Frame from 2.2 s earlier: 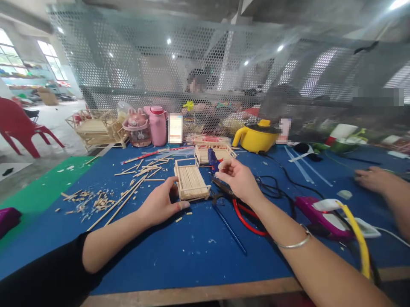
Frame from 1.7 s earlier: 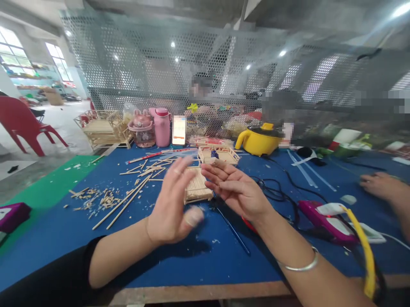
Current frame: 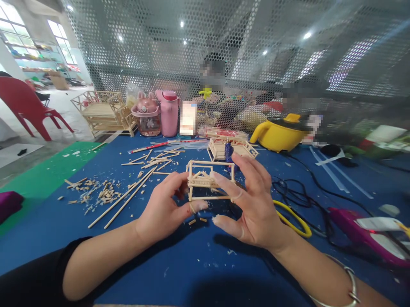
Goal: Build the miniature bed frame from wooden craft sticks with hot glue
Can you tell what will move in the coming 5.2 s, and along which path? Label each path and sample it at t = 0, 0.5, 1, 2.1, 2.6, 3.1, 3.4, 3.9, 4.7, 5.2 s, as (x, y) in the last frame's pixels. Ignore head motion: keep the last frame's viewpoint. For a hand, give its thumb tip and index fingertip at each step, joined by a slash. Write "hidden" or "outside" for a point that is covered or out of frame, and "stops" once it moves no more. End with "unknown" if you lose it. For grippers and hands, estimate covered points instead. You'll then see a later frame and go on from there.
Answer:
miniature wooden stick bed frame: (210, 180) (211, 180) (203, 176) (193, 168) (185, 162) (186, 161) (186, 160) (189, 164) (191, 166) (192, 166)
blue hot glue gun: (229, 152) (229, 152) (229, 152) (276, 133) (270, 145) (262, 163) (256, 177) (265, 183) (255, 189) (260, 186)
left hand: (206, 203)/(199, 180) (204, 202)/(198, 179) (196, 198)/(191, 173) (187, 187)/(184, 166) (184, 182)/(181, 163) (186, 184)/(182, 163) (186, 184)/(182, 163) (187, 186)/(182, 165) (189, 189)/(184, 167) (189, 189)/(184, 167)
right hand: (213, 215)/(215, 174) (224, 207)/(246, 157) (254, 158)/(247, 145) (264, 145)/(257, 143) unknown

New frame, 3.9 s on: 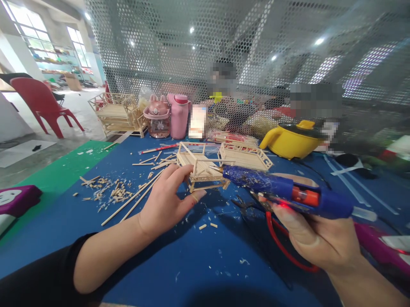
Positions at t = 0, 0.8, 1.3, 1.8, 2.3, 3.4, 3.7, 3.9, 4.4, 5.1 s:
miniature wooden stick bed frame: (202, 168) (203, 170) (205, 170) (206, 170) (207, 170) (218, 189) stops
blue hot glue gun: (288, 193) (277, 198) (282, 195) (294, 196) (338, 175) (249, 161) stops
left hand: (201, 190)/(196, 168) (202, 193)/(198, 170) (203, 194)/(199, 170) (203, 193)/(198, 171) (202, 190)/(196, 169) (162, 169)/(170, 166) (148, 157)/(149, 150) (158, 162)/(163, 159) (166, 164)/(169, 162) (165, 160)/(172, 157)
right hand: (268, 202)/(262, 177) (263, 207)/(258, 182) (266, 206)/(263, 180) (269, 204)/(269, 179) (313, 181)/(296, 177) (255, 165)/(257, 147) (255, 168)/(257, 150) (254, 176)/(252, 162) (268, 174)/(261, 171) (247, 176)/(244, 179)

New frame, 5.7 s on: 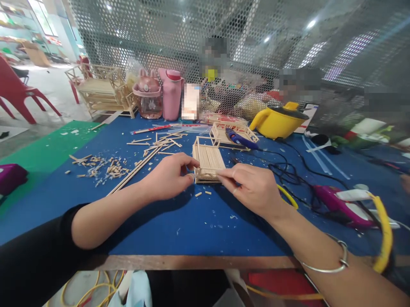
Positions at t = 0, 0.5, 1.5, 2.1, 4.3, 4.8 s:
short wooden stick: (210, 172) (206, 172) (216, 202) (160, 173) hidden hidden
short wooden stick: hidden hidden hidden hidden (165, 147) (151, 146)
left hand: (190, 176)/(198, 169) (196, 178)/(199, 172) (213, 207)/(216, 209) (162, 181)/(155, 179) (158, 144)/(161, 145) (144, 145)/(147, 146)
right hand: (220, 175)/(218, 175) (219, 176)/(215, 174) (231, 203)/(224, 189) (263, 193)/(260, 190) unknown

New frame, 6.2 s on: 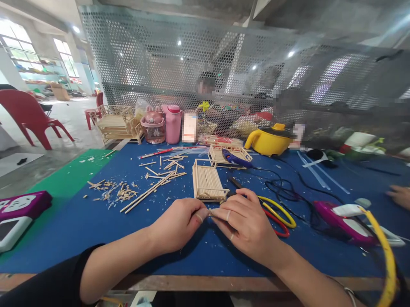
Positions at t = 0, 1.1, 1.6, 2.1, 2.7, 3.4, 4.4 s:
short wooden stick: (210, 211) (205, 193) (205, 194) (206, 194) hidden hidden hidden
left hand: (207, 212)/(204, 224) (201, 199)/(194, 166) (205, 194)/(196, 168) (205, 196)/(199, 172) (204, 194)/(198, 173) (205, 194)/(198, 173) (202, 199)/(196, 168)
right hand: (214, 216)/(212, 216) (212, 194)/(211, 196) (211, 194)/(210, 196) (212, 194)/(210, 195) (208, 193)/(206, 182) (208, 195)/(206, 187) (209, 192)/(207, 184)

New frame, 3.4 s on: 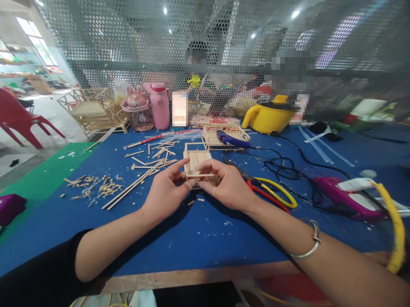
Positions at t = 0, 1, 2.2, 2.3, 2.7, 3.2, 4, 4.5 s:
left hand: (196, 181)/(189, 158) (192, 187)/(184, 153) (194, 182)/(186, 153) (195, 181)/(187, 154) (194, 182)/(188, 154) (197, 181)/(186, 153) (190, 190)/(189, 155) (189, 186)/(183, 151)
right hand: (200, 182)/(196, 174) (201, 179)/(198, 169) (198, 179)/(195, 163) (199, 179)/(196, 162) (199, 179)/(195, 163) (203, 183)/(197, 163) (200, 179)/(196, 162) (199, 180)/(195, 160)

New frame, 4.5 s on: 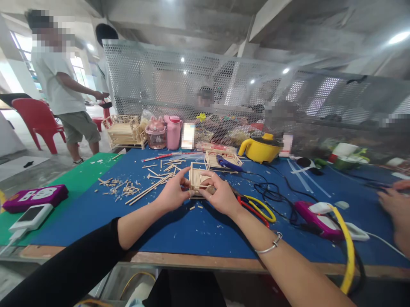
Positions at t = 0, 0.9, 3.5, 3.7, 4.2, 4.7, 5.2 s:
left hand: (192, 193)/(190, 168) (195, 190)/(192, 169) (185, 144)/(191, 142) (211, 173)/(225, 167) (190, 183)/(188, 184) (195, 192)/(193, 189) (195, 190)/(194, 190)
right hand: (200, 189)/(199, 174) (201, 190)/(199, 175) (223, 143)/(216, 133) (236, 130)/(223, 124) (203, 192)/(196, 164) stops

